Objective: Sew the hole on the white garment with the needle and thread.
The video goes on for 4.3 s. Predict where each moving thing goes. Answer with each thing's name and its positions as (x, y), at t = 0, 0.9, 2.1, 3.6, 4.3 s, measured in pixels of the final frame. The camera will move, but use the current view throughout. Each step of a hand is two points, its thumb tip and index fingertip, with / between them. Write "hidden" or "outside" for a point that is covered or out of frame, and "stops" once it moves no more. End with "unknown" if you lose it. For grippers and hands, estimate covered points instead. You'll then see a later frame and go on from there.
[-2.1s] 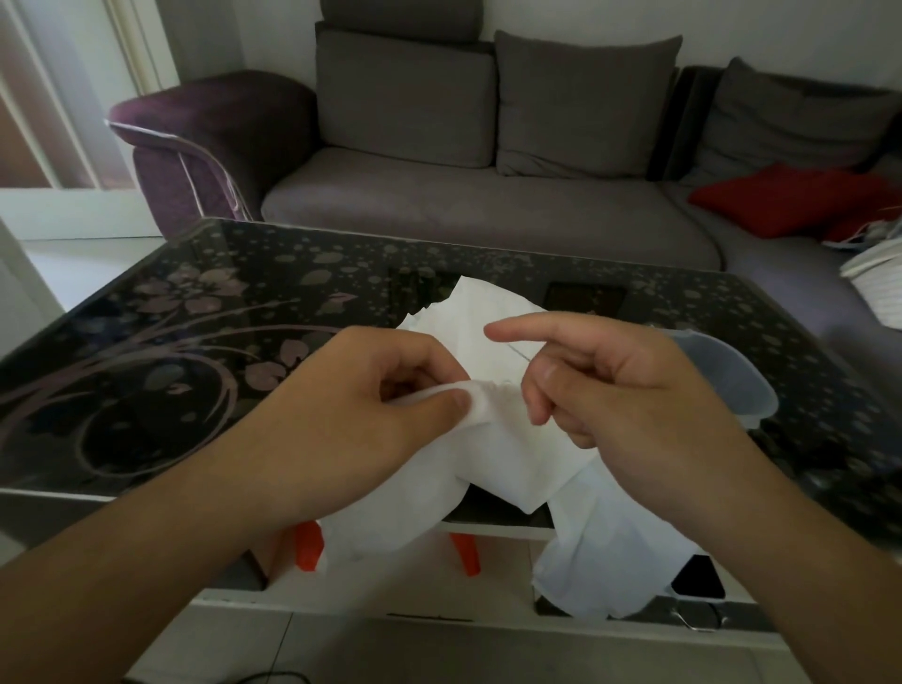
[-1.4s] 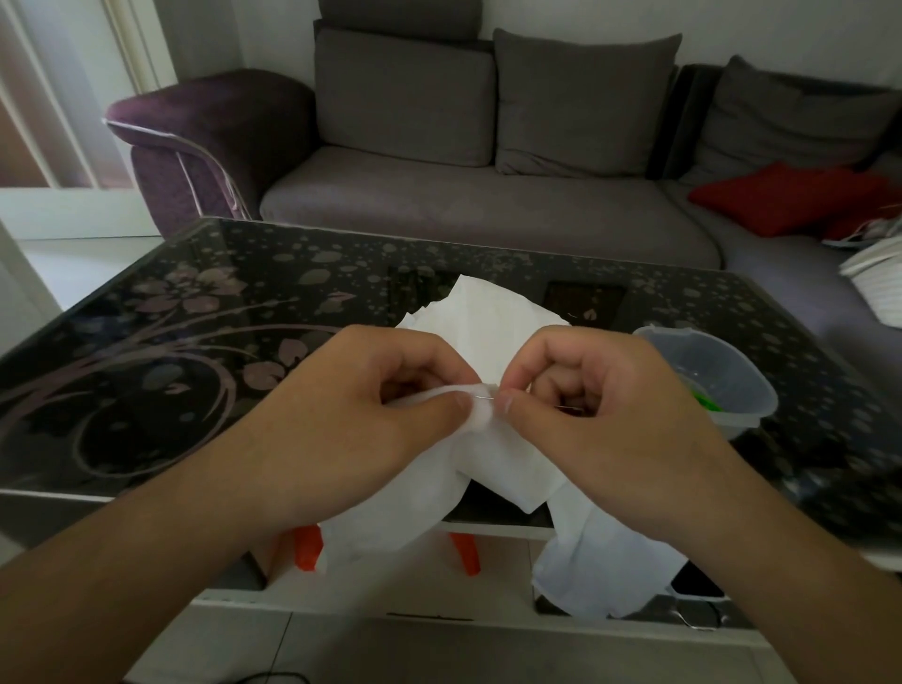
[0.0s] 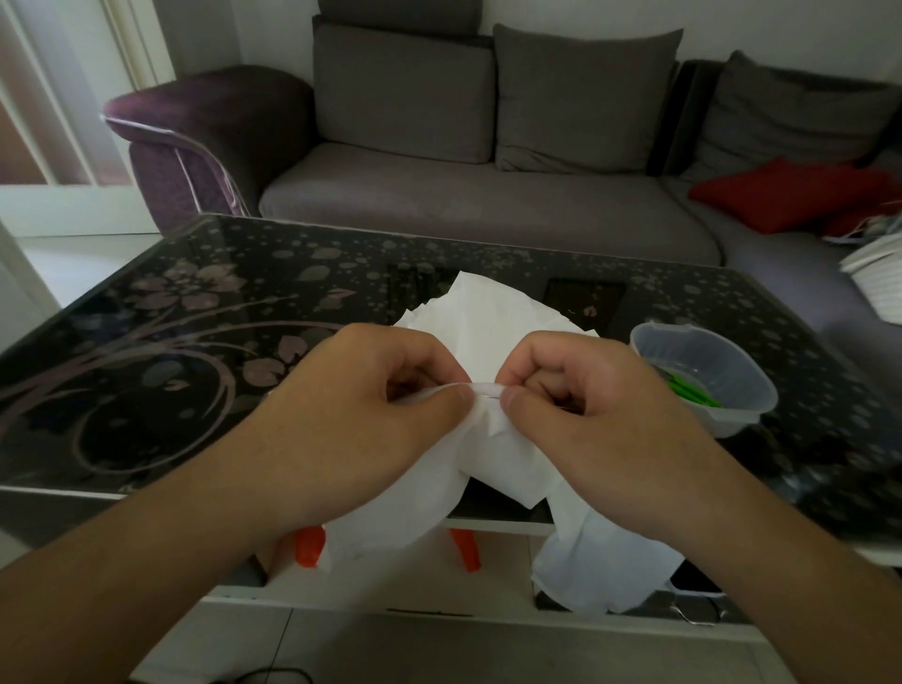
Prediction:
sewing needle with thread: (505, 399) (503, 395) hidden hidden (497, 372)
left hand: (476, 388)/(487, 400) (474, 384)/(482, 409) (483, 388)/(483, 407) (483, 387)/(484, 422) (480, 379)/(491, 393)
right hand: (502, 389)/(498, 412) (501, 385)/(489, 408) (490, 376)/(481, 401) (509, 387)/(494, 409) (520, 386)/(499, 379)

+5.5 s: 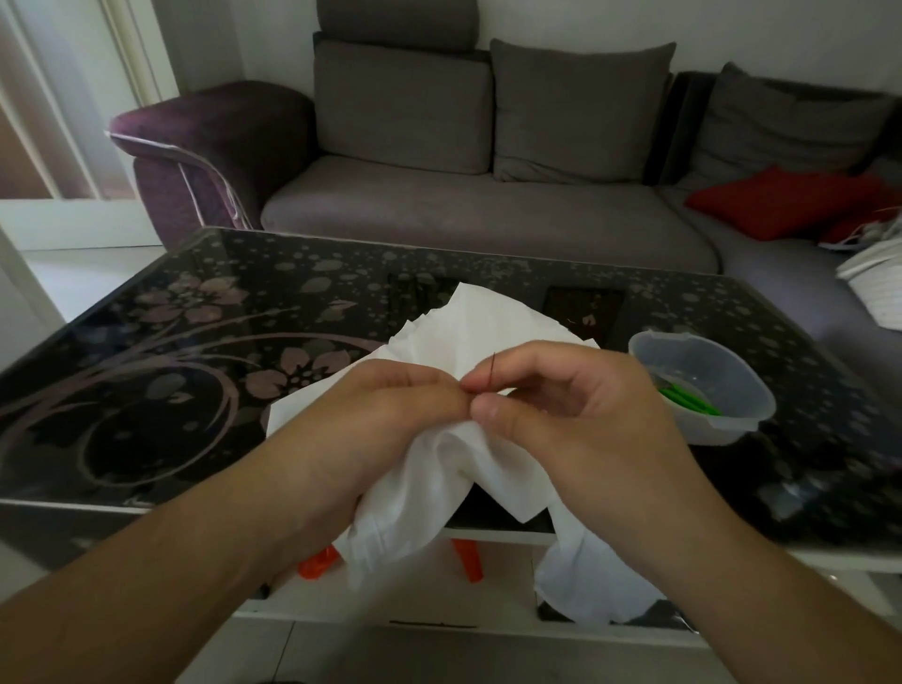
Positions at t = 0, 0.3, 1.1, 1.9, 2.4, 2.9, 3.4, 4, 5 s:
white garment: (485, 446) (489, 447) (491, 454) (497, 457) (497, 462) (494, 455) (497, 456) (497, 456) (488, 453)
sewing needle with thread: (501, 393) (502, 395) (531, 361) (585, 343) (541, 412) (534, 396) (539, 401) (545, 407) (530, 397)
left hand: (472, 414)/(484, 428) (493, 411)/(499, 433) (485, 422)/(501, 427) (481, 425)/(487, 432) (484, 427)/(493, 435) (480, 422)/(489, 432) (483, 422)/(489, 434) (482, 417)/(488, 430) (471, 410)/(492, 377)
right hand: (475, 398)/(461, 385) (510, 376)/(490, 373) (494, 412)/(497, 401) (549, 377)/(560, 389) (485, 419)/(488, 434) (503, 411)/(487, 385) (550, 381)/(557, 388) (505, 407)/(510, 427) (484, 388)/(470, 399)

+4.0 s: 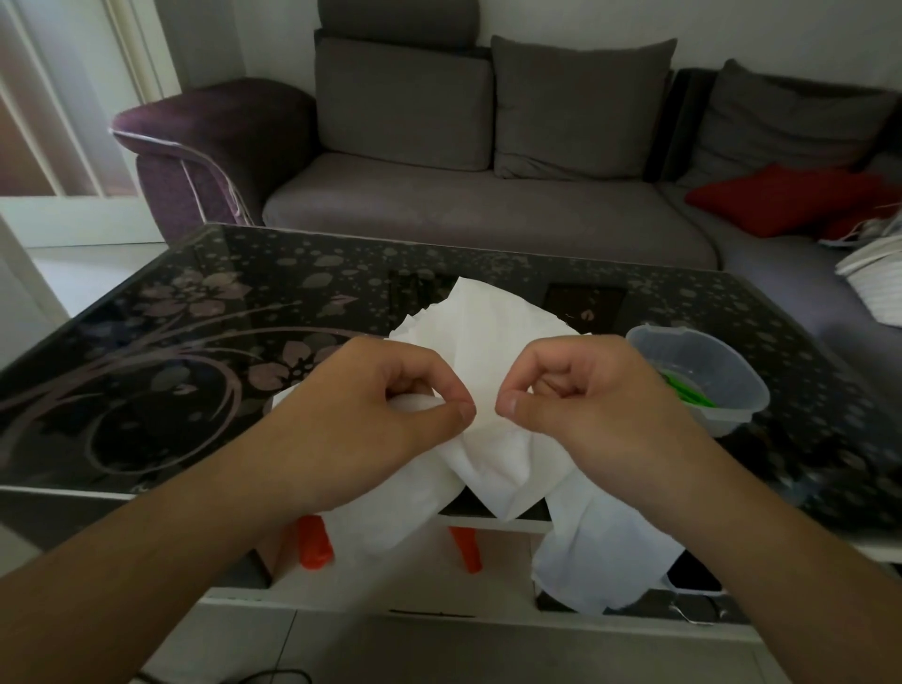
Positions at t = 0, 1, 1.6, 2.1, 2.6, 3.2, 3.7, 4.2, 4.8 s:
white garment: (489, 439) (480, 436) (479, 431) (482, 428) (479, 427) (485, 437) (476, 429) stops
sewing needle with thread: (536, 392) (521, 382) (525, 365) (513, 373) (500, 381) (516, 383) (521, 364) (528, 367) (535, 356)
left hand: (475, 402)/(480, 414) (464, 394)/(484, 362) (466, 390)/(471, 408) (464, 382)/(475, 404) (456, 383)/(474, 400) (474, 388)/(486, 405) (455, 377)/(479, 393) (464, 387)/(489, 401) (468, 380)/(486, 396)
right hand: (498, 393)/(502, 411) (477, 374)/(463, 384) (482, 365)/(480, 383) (529, 350)/(481, 344) (488, 384)/(487, 395) (483, 385)/(486, 395) (479, 381)/(480, 384) (485, 384)/(483, 394) (501, 376)/(490, 382)

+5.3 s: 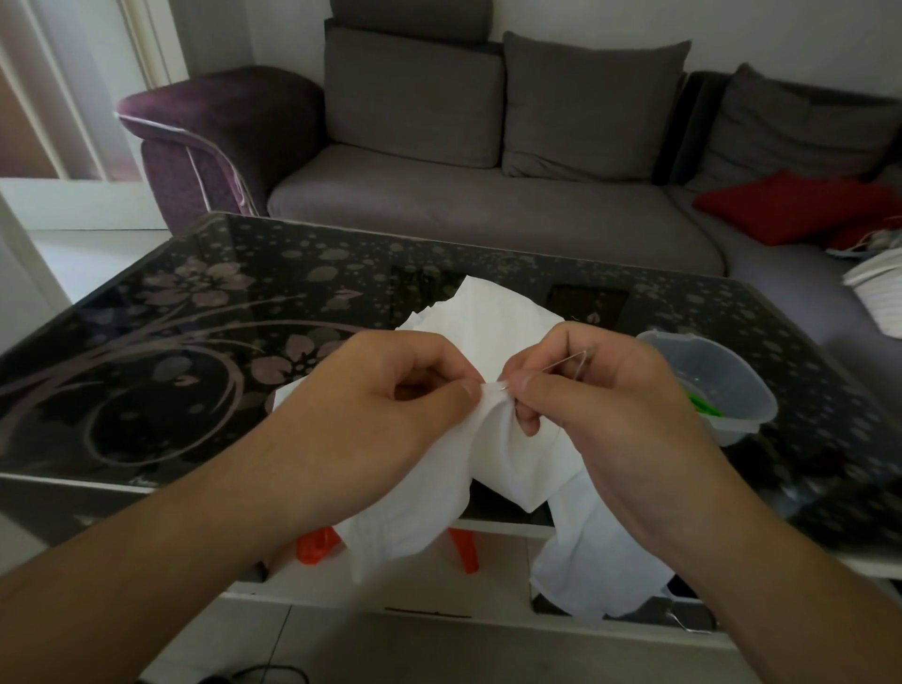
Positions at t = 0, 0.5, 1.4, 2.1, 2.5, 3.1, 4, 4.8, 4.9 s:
sewing needle with thread: (552, 365) (558, 366) (555, 367) (547, 371) (540, 372) (529, 375) (534, 373) (535, 399) (534, 403)
left hand: (484, 386)/(498, 405) (486, 385)/(500, 402) (480, 384)/(498, 406) (475, 370)/(494, 398) (481, 383)/(494, 399) (469, 387)/(477, 402) (484, 382)/(493, 397) (479, 381)/(490, 399) (478, 386)/(493, 405)
right hand: (509, 381)/(510, 392) (517, 387)/(517, 394) (506, 378)/(508, 385) (499, 375)/(500, 379) (490, 377)/(496, 384) (485, 385)/(488, 406) (493, 378)/(494, 390) (485, 385)/(489, 393) (482, 392)/(487, 401)

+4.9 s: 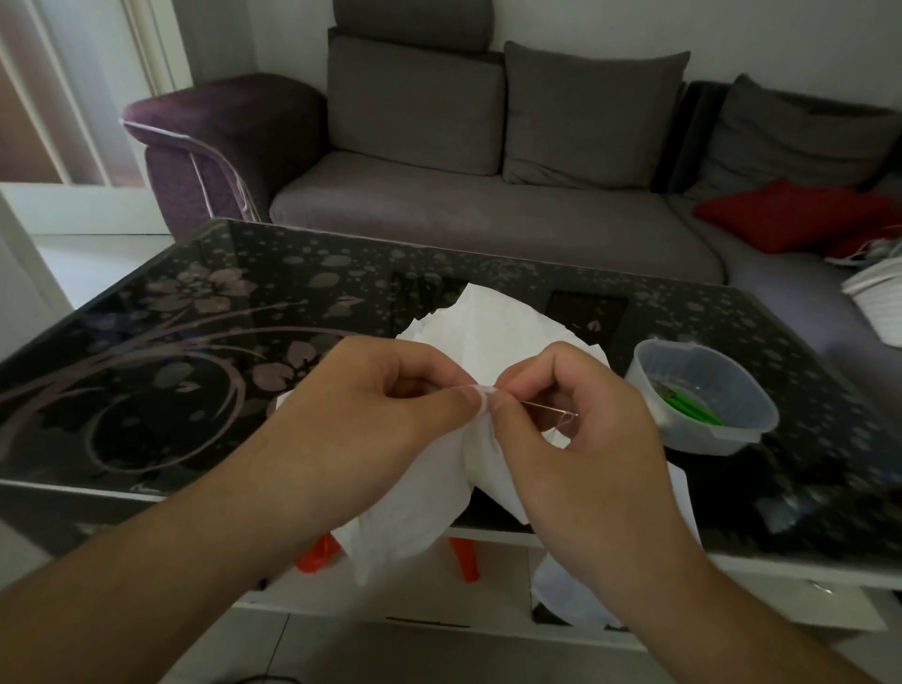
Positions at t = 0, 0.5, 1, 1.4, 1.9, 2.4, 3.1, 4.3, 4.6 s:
sewing needle with thread: (540, 406) (544, 395) hidden hidden hidden hidden hidden (513, 393) hidden
left hand: (483, 389)/(498, 408) (477, 380)/(490, 399) (483, 384)/(490, 412) (488, 381)/(495, 410) (483, 385)/(494, 412) (483, 390)/(497, 415) (495, 392)/(499, 425) (499, 401)/(509, 430) (521, 411)/(518, 438)
right hand: (488, 395)/(493, 403) (492, 386)/(497, 396) (507, 401)/(510, 419) (509, 403)/(511, 419) (506, 407)/(509, 411) (522, 407)/(510, 407) (516, 417)/(508, 415) (512, 427)/(515, 419) (515, 431)/(525, 428)

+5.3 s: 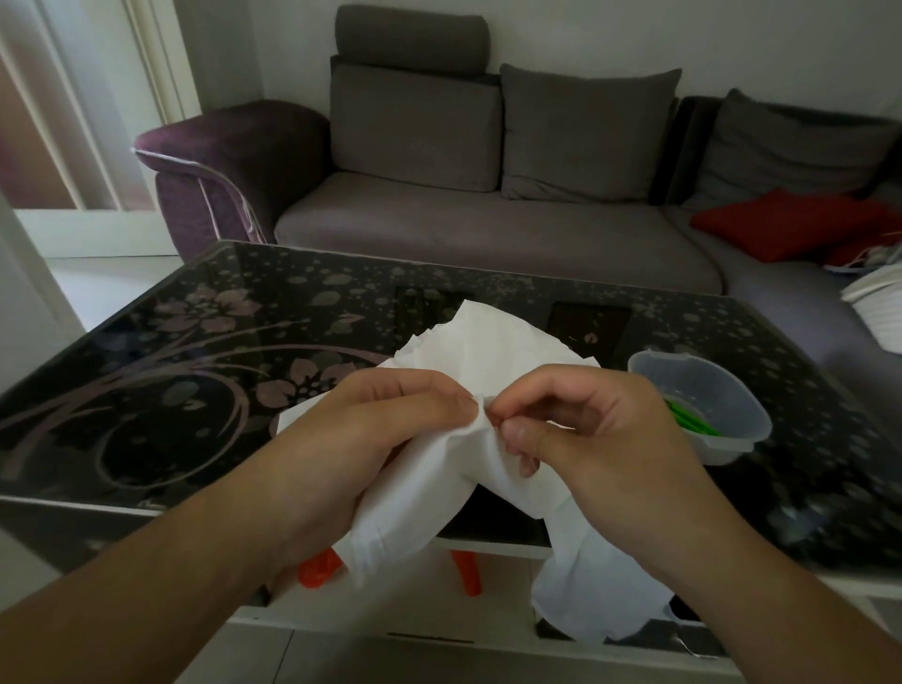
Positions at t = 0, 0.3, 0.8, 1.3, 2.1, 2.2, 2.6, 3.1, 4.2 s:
white garment: (483, 451) (490, 450) (492, 452) (494, 461) (494, 454) (492, 450) (489, 451) (492, 461) (497, 469)
sewing needle with thread: hidden hidden hidden (499, 408) (549, 354) (572, 325) (554, 378) (535, 435) hidden
left hand: (481, 412)/(487, 437) (478, 408)/(493, 426) (480, 406)/(490, 426) (484, 423)/(495, 443) (480, 435)/(483, 455) (479, 424)/(480, 443) (460, 418)/(470, 437) (462, 424)/(472, 438) (481, 424)/(490, 439)
right hand: (505, 427)/(486, 421) (506, 425)/(491, 410) (507, 420)/(492, 412) (502, 425)/(501, 399) (538, 377)/(513, 380) (562, 353)/(538, 358) (538, 373)/(523, 379) (497, 437)/(493, 441) (486, 425)/(489, 438)

